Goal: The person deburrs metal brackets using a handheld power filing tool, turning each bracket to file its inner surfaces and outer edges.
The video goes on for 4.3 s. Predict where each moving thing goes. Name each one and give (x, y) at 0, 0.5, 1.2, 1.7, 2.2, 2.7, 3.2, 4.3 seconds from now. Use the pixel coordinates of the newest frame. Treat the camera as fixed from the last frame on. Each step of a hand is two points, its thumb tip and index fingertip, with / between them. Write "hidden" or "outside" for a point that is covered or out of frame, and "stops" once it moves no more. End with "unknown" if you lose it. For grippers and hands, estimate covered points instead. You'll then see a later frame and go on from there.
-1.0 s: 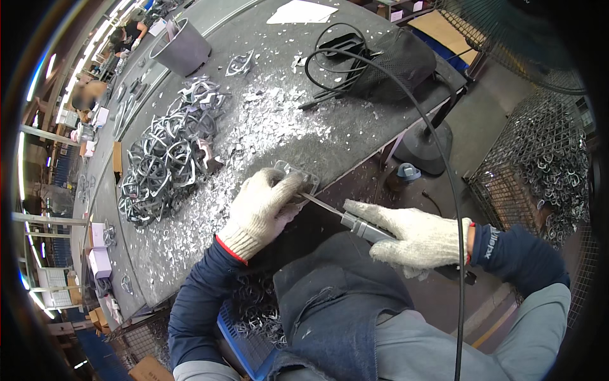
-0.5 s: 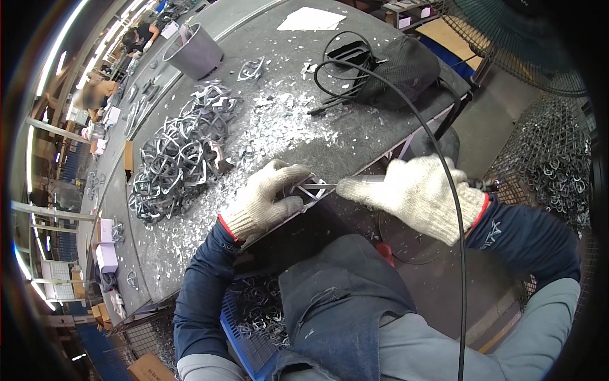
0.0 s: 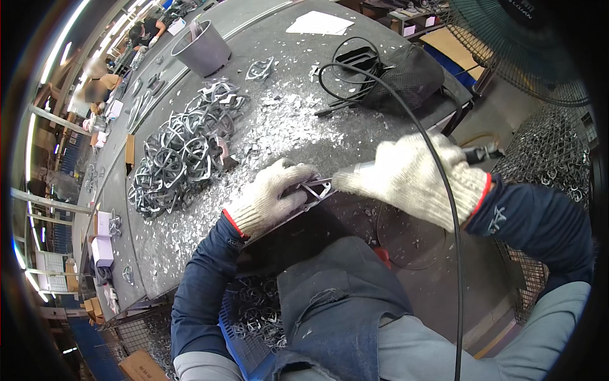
silver metal bracket: (317, 191) (310, 193) (303, 195) (305, 196) (306, 196) (306, 196) (293, 196) (295, 198)
handheld power filing tool: (376, 170) (396, 188) (378, 185) (388, 196) (382, 214) (380, 213) (394, 208) (380, 212)
left hand: (300, 198)/(310, 174) (296, 194)/(307, 174) (293, 197)/(306, 180) (290, 199)/(309, 184) (293, 200)/(312, 185) (290, 200)/(311, 186) (284, 193)/(299, 176) (288, 195)/(304, 180)
right hand: (377, 178)/(342, 171) (407, 198)/(374, 179) (393, 187)/(356, 185) (405, 198)/(367, 190) (396, 230)/(360, 195) (394, 231)/(360, 200) (409, 232)/(376, 199) (397, 230)/(360, 197)

